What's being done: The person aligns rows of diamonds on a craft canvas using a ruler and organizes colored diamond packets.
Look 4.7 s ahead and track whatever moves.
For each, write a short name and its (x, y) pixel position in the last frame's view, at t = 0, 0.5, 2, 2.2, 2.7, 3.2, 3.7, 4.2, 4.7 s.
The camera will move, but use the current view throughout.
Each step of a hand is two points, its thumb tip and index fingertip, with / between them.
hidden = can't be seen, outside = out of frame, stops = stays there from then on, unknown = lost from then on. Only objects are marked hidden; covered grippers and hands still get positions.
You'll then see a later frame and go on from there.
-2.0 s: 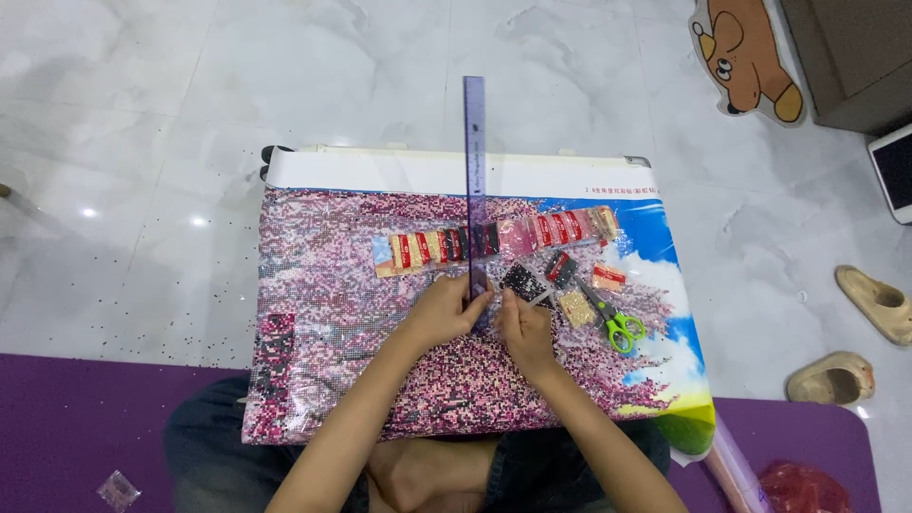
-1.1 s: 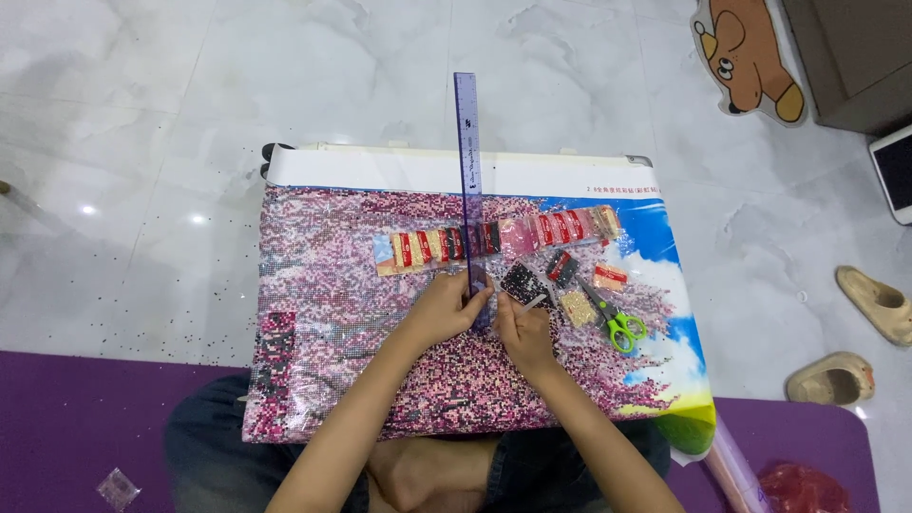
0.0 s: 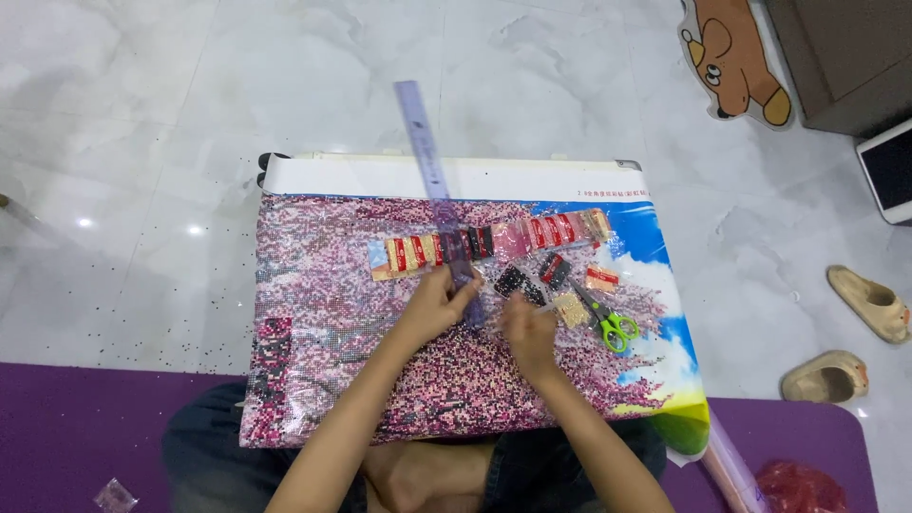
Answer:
translucent purple ruler: (442, 207) (414, 218) (348, 197) (352, 263) (350, 286) (361, 281) (361, 281) (359, 284) (366, 243)
thin white diamond pen: (539, 311) (576, 272) (562, 289) (558, 316) (569, 281) (578, 250) (576, 253) (551, 266) (526, 280)
left hand: (471, 285)/(473, 289) (465, 270)/(465, 269) (446, 263)/(445, 279) (444, 317)/(450, 332) (439, 340)/(445, 330) (445, 344)/(450, 342) (447, 348)/(451, 346) (445, 352)/(448, 346) (461, 303)/(461, 296)
right hand: (516, 297)/(501, 328) (548, 250)/(541, 281) (588, 253)/(560, 284) (584, 279)/(566, 313) (565, 249)/(550, 254) (548, 237)/(536, 265) (543, 240)/(536, 267) (564, 245)/(546, 270) (498, 272)/(492, 308)

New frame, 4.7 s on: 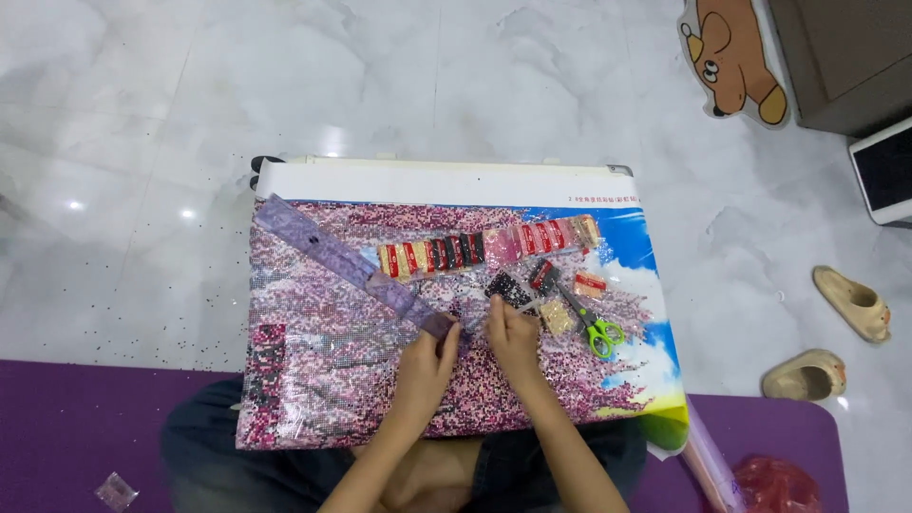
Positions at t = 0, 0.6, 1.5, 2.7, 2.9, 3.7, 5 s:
translucent purple ruler: (362, 274) (383, 274) (385, 270) (378, 272) (378, 272) (380, 271) (372, 274)

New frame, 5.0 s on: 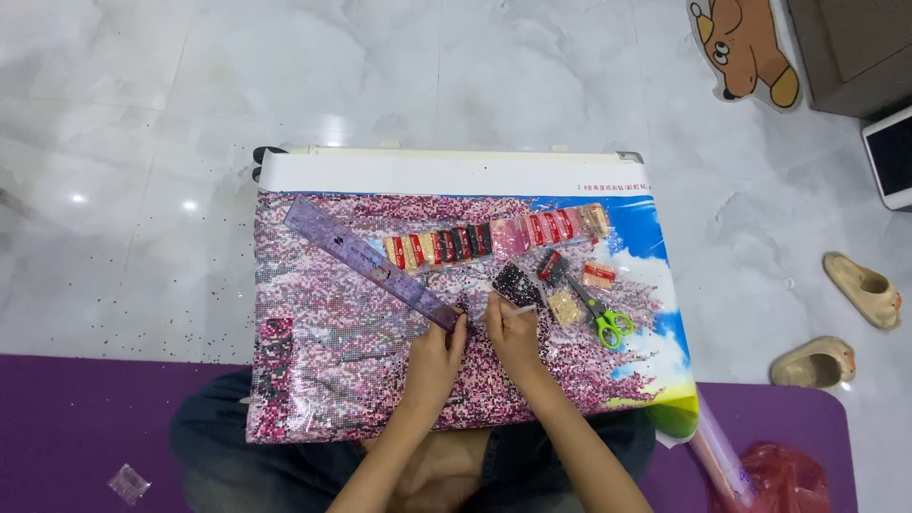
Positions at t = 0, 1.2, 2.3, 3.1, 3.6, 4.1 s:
translucent purple ruler: (376, 266) (434, 251) (346, 279) (352, 273) (357, 270) (362, 269)
thin white diamond pen: (520, 309) (563, 281) (594, 273) (527, 305) (511, 310) (510, 314)
left hand: (461, 321)/(458, 328) (470, 345)/(473, 324) (450, 341)/(445, 332) stops
right hand: (490, 299)/(484, 324) (564, 258)/(543, 283) (568, 254)/(550, 275) (495, 302)/(488, 325) (486, 307)/(487, 320) (485, 311)/(482, 317)

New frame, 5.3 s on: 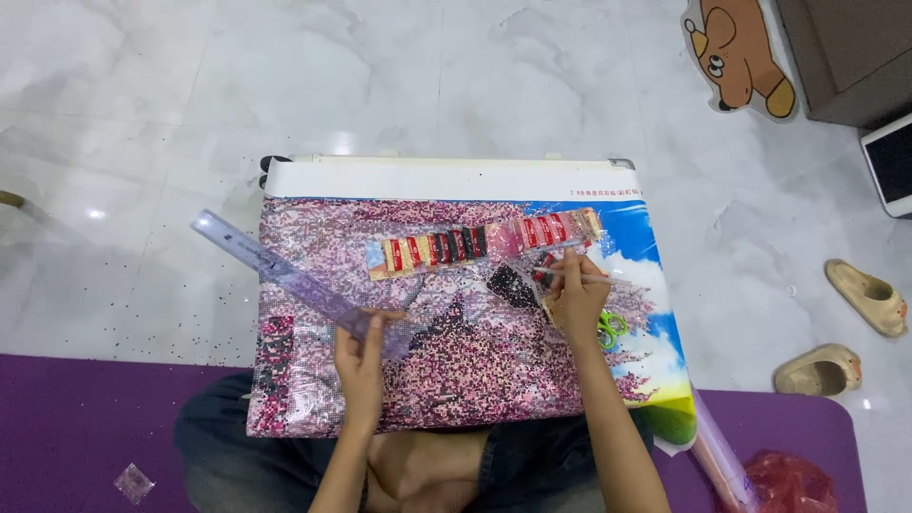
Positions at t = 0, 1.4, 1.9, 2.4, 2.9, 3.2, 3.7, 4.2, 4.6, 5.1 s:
translucent purple ruler: (302, 285) (276, 300) (357, 264) (394, 260) (369, 254) (372, 261) (380, 297) (382, 312) stops
thin white diamond pen: (581, 275) (565, 276) (555, 298) (593, 331) (602, 311) (596, 333) (577, 353) (576, 362) (601, 357) (606, 459)
clear packet of cream diamonds: (559, 310) (559, 310) (559, 310) (559, 310) (559, 310) (559, 310) (559, 310) (569, 321) (566, 328) (545, 452)
left hand: (379, 319)/(381, 313) (338, 348)/(345, 337) (426, 329)/(435, 321) (460, 326)/(459, 320) (449, 326)/(454, 314) (440, 327)/(446, 312) (399, 366)/(371, 330) (375, 383)/(367, 364) (485, 467)/(498, 453) (521, 405)/(563, 428)
right hand: (570, 253)/(552, 268) (549, 263)/(530, 285) (581, 271)/(567, 295) (581, 289)/(571, 268) (595, 287)/(598, 269) (572, 303)/(577, 297) (554, 328)/(574, 312) (575, 331)/(584, 318) (577, 334)/(589, 315) (566, 451)/(544, 428)

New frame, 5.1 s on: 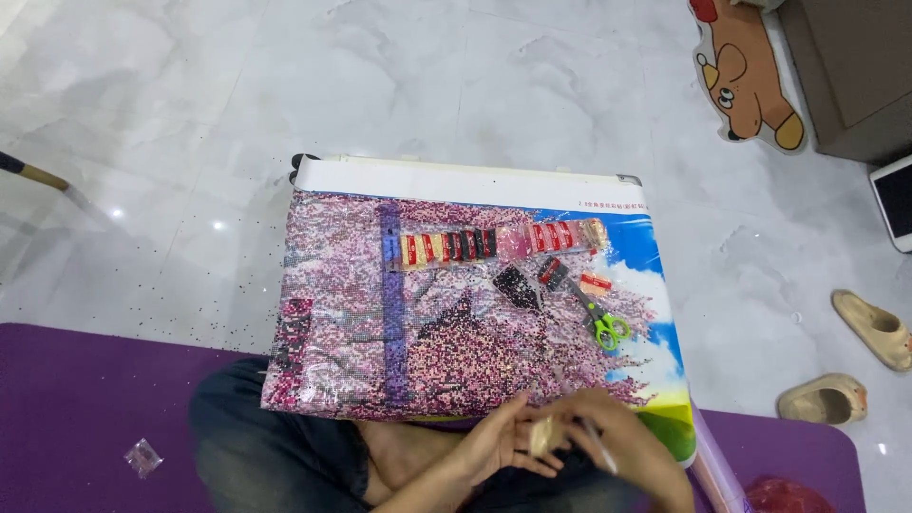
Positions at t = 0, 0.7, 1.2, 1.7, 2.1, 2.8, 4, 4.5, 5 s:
thin white diamond pen: (600, 445) (564, 391) (550, 293) (543, 295) (543, 295) (544, 293) (568, 252) (620, 264) (592, 306)
clear packet of cream diamonds: (542, 435) (508, 373) (511, 258) (519, 254) (523, 251) (522, 251) (535, 258) (586, 260) (584, 256)
left hand: (521, 394)/(560, 421) (506, 352)/(522, 364) (513, 263)/(503, 255) (517, 258)/(512, 247) (524, 257)/(520, 245) (525, 254)/(521, 244) (526, 263)/(529, 253) (463, 270)/(469, 279) (411, 310)/(383, 313)
right hand: (562, 437)/(542, 414) (549, 386)/(520, 356) (542, 288)/(534, 289) (531, 281)/(529, 281) (532, 280)/(531, 281) (532, 281)/(533, 283) (543, 252)/(543, 238) (596, 253)/(607, 246) (585, 261)/(552, 252)

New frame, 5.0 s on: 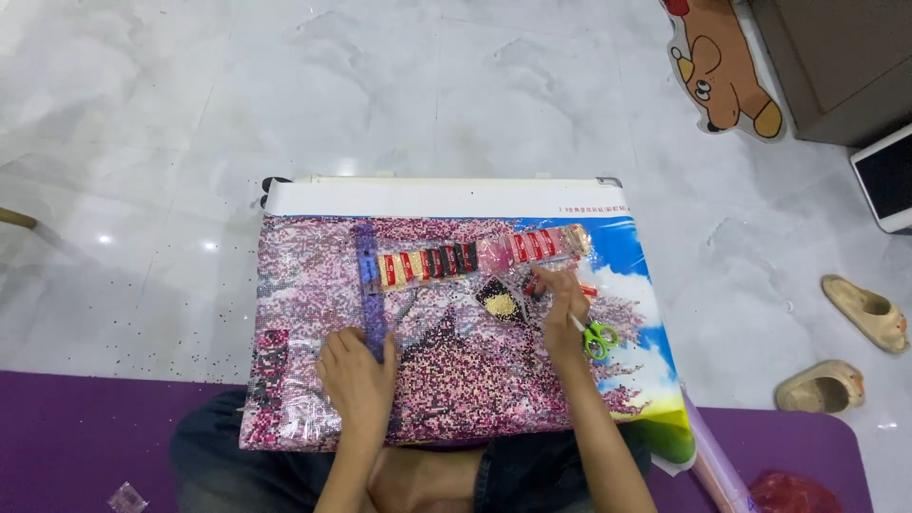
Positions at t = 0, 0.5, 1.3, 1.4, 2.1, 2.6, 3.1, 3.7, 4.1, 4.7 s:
translucent purple ruler: (372, 313) (360, 265) (466, 211) (458, 208) (492, 216) (484, 216) (423, 232) (365, 238) (354, 225) (404, 233)
thin white diamond pen: (574, 319) (575, 319) (563, 320) (562, 320) (566, 319) (565, 318) (550, 325) (551, 272) (546, 274) (522, 324)
left hand: (389, 334)/(361, 339) (411, 292)/(402, 282) (496, 254)/(472, 238) (493, 252)/(473, 238) (513, 265)/(489, 243) (504, 257)/(482, 241) (457, 251)/(453, 232) (414, 266)/(398, 237) (419, 264)/(397, 232) (456, 297)/(455, 293)
right hand: (564, 274)/(531, 266) (565, 278)/(539, 287) (546, 289)/(527, 307) (547, 289)/(526, 307) (552, 287)/(527, 308) (549, 288)/(526, 309) (517, 289)/(509, 301) (521, 265)/(514, 290) (515, 266)/(512, 295) (503, 300)/(486, 327)

